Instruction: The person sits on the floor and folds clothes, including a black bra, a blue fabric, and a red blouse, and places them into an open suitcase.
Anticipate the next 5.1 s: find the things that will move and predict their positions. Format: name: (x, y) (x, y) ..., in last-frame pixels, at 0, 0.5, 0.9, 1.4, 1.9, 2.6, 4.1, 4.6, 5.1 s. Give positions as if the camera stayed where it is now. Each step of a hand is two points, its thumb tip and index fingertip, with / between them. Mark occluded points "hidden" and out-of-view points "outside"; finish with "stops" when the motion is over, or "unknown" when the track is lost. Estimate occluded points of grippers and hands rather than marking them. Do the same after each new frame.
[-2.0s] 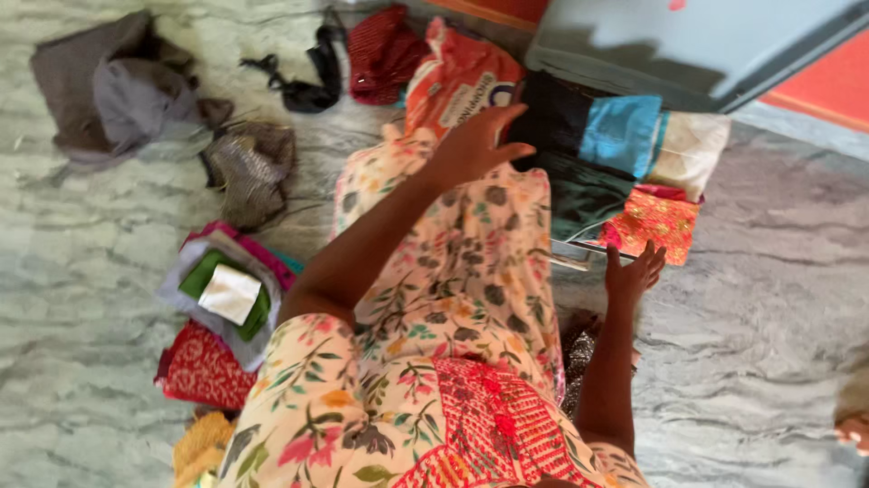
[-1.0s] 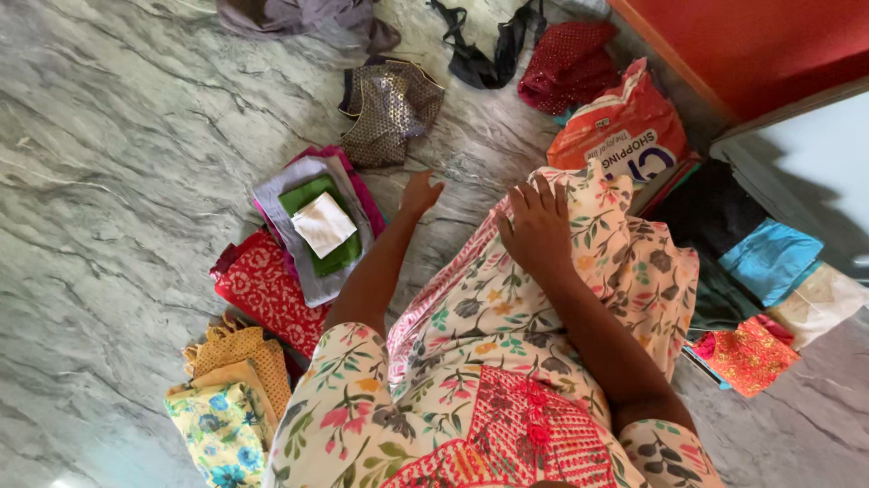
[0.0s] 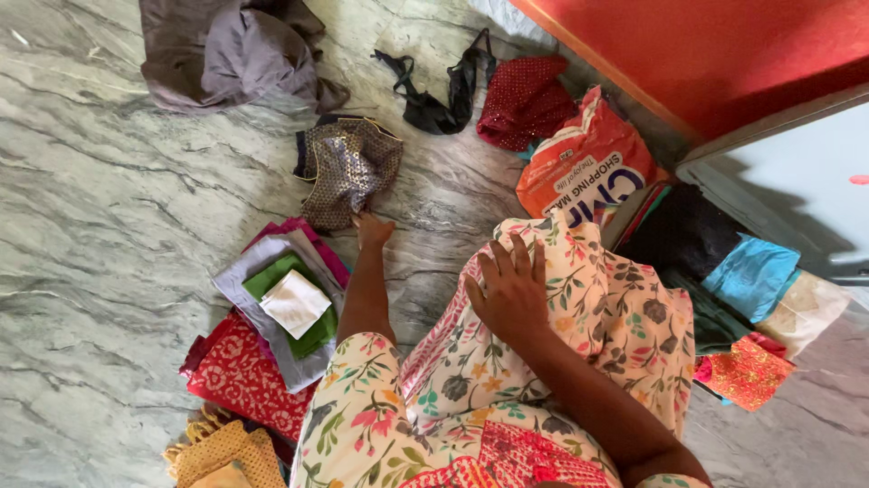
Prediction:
navy and gold patterned blouse: (349, 169) (411, 255) (412, 267) (437, 260) outside (638, 487) (428, 273) (416, 320) (372, 320)
left hand: (391, 230)/(382, 212) (418, 293)/(415, 287) (405, 247)/(407, 239) (410, 153)/(408, 145) (422, 264)/(449, 277) (442, 258)/(459, 257) (401, 118)/(408, 79) (219, 173)/(165, 250) outside
right hand: (467, 278)/(482, 255) (459, 265)/(476, 243) (462, 253)/(481, 234) (488, 234)/(502, 216) (603, 261)/(727, 281) (745, 305)/(772, 294) (562, 250)/(570, 222) (526, 204)/(567, 156) (634, 179)/(661, 169)

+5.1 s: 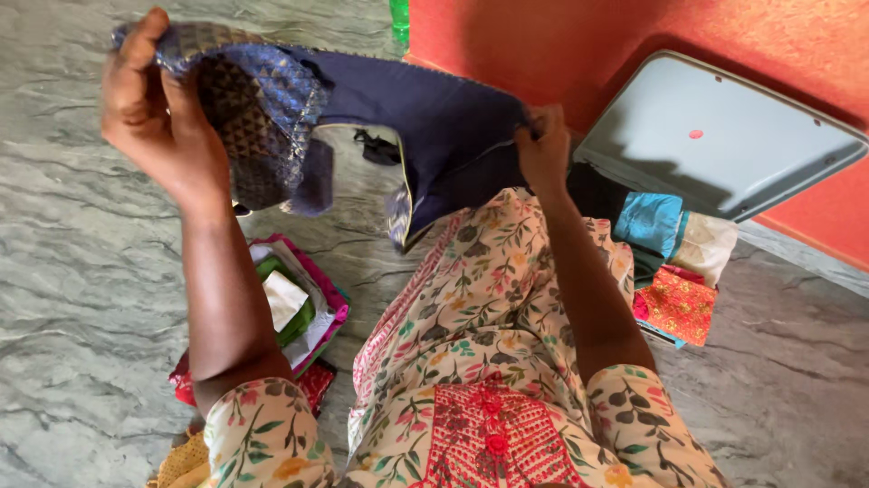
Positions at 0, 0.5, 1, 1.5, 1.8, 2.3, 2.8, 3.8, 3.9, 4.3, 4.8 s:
navy and gold patterned blouse: (339, 115) (569, 245) (644, 268) (659, 219) (753, 184) (596, 238) (603, 244) (593, 252) (593, 251) (587, 264) (613, 264)
left hand: (174, 57)/(162, 24) (471, 230)/(492, 214) (513, 215)/(525, 199) (608, 50)/(579, 46) (655, 127)/(638, 77) (609, 292)/(615, 251) (601, 285)/(604, 278) (530, 261)/(533, 249) (533, 266)/(536, 250) (525, 296)/(531, 281) (551, 275)/(561, 268)
right hand: (522, 131)/(535, 119) (670, 267)/(705, 255) (786, 328)/(802, 320) outside outside (615, 282)/(621, 253) (621, 289)/(618, 260) (601, 308)/(603, 280) (600, 315)/(601, 286) (599, 327)/(594, 298) (668, 332)/(662, 300)

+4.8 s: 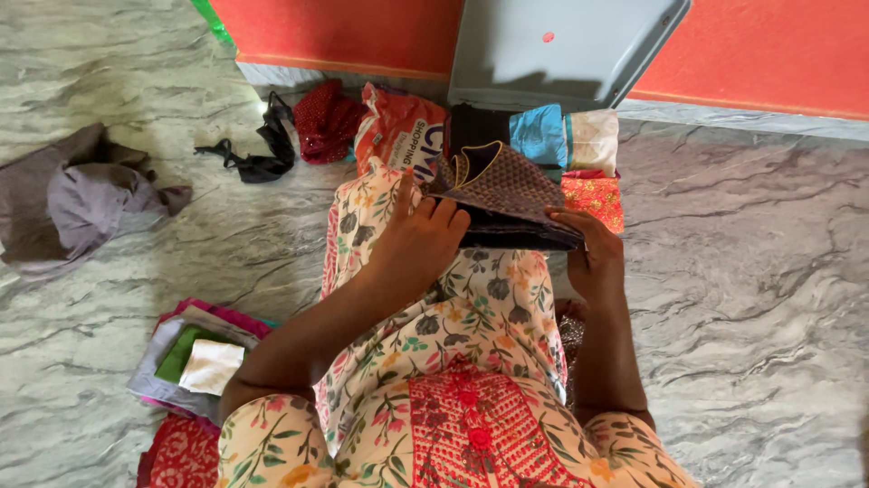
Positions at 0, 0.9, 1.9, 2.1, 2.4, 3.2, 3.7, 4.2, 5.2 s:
navy and gold patterned blouse: (502, 197) (604, 189) (614, 121) (602, 114) (606, 129) (621, 153) (502, 256) (494, 164) (444, 202)
left hand: (446, 232)/(453, 222) (572, 124)/(619, 90) (545, 233)/(520, 194) (514, 215)/(499, 187) (471, 225)/(472, 218) (463, 210)/(454, 200) (387, 223)/(398, 213) (362, 146)/(374, 123) (342, 255)/(351, 249)
right hand: (578, 239)/(560, 212) (708, 177)/(727, 162) (718, 101)/(733, 83) (678, 132)/(715, 84) (693, 131)/(725, 90) (745, 116)/(775, 94) (690, 192)/(683, 182) (652, 169)/(657, 155) (561, 248)/(560, 232)

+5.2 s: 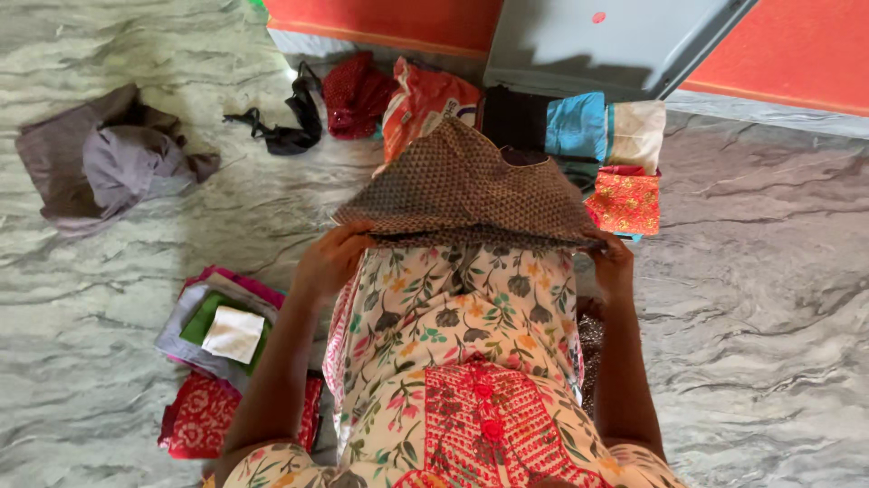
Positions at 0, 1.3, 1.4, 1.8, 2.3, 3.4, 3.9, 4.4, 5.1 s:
navy and gold patterned blouse: (468, 194) (457, 197) (458, 198) (464, 188) (498, 149) (471, 218) (471, 208) (468, 210) (468, 217)
left hand: (363, 247)/(371, 241) (373, 272)/(371, 262) (371, 273)/(371, 259) (359, 219)/(365, 196) (351, 111)/(367, 89) (403, 313)/(416, 300) (412, 267)/(415, 257) (412, 274)/(413, 261) (433, 305)/(436, 283)
right hand: (590, 245)/(590, 229) (589, 241)/(588, 227) (589, 241)/(587, 227) (616, 202)/(626, 190) (640, 145)/(650, 133) (482, 281)/(487, 247) (478, 266)/(491, 230) (488, 256)/(482, 241) (431, 297)/(429, 268)

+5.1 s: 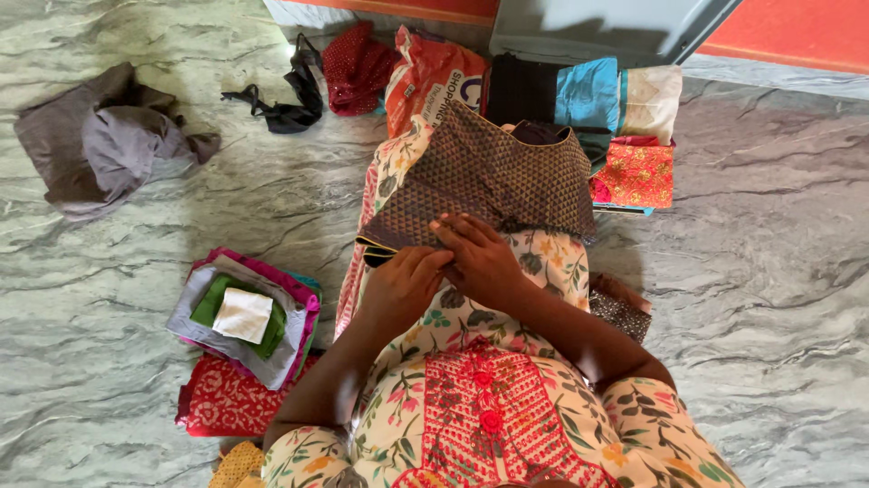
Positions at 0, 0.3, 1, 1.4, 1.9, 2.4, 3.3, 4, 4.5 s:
navy and gold patterned blouse: (482, 183) (490, 197) (539, 207) (547, 211) (545, 213) (555, 221) (582, 233) (698, 182) (546, 272)
left hand: (445, 275)/(448, 253) (422, 294)/(407, 248) (466, 215)/(460, 181) (463, 211)/(464, 189) (462, 216)/(463, 201) (470, 203)/(485, 173) (493, 184)/(503, 169) (548, 111)/(566, 103) (440, 257)/(459, 248)
right hand: (442, 267)/(440, 237) (477, 282)/(465, 262) (635, 254)/(619, 257) (677, 266)/(658, 249) (682, 269)/(661, 252) (679, 268)/(657, 250) (726, 294)/(699, 271) (819, 255)/(796, 220) (649, 346)/(610, 329)

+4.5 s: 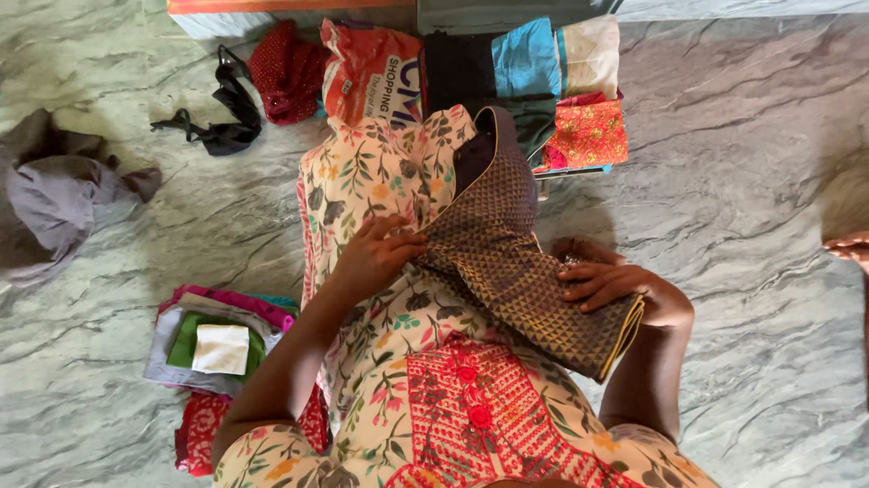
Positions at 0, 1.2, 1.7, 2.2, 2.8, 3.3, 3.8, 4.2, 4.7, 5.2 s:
navy and gold patterned blouse: (509, 258) (502, 195) (543, 184) (589, 201) (573, 155) (581, 95) (594, 75) (590, 47) (480, 203) (475, 220)
left hand: (404, 260)/(421, 248) (425, 251)/(415, 206) (471, 244)/(446, 164) (497, 202)/(515, 122) (489, 156)/(501, 114) (441, 97)/(429, 71) (505, 157)/(489, 106) (506, 176)/(480, 114) (434, 262)/(426, 196) (446, 259)/(467, 239)
right hand: (618, 313)/(580, 302) (455, 262)/(478, 204) (553, 193)/(548, 179) (657, 184)/(640, 156) (688, 66)/(649, 54) (699, 29)/(663, 13) (699, 25)/(658, 13) outside (499, 274)/(469, 251) (510, 289)/(487, 249)

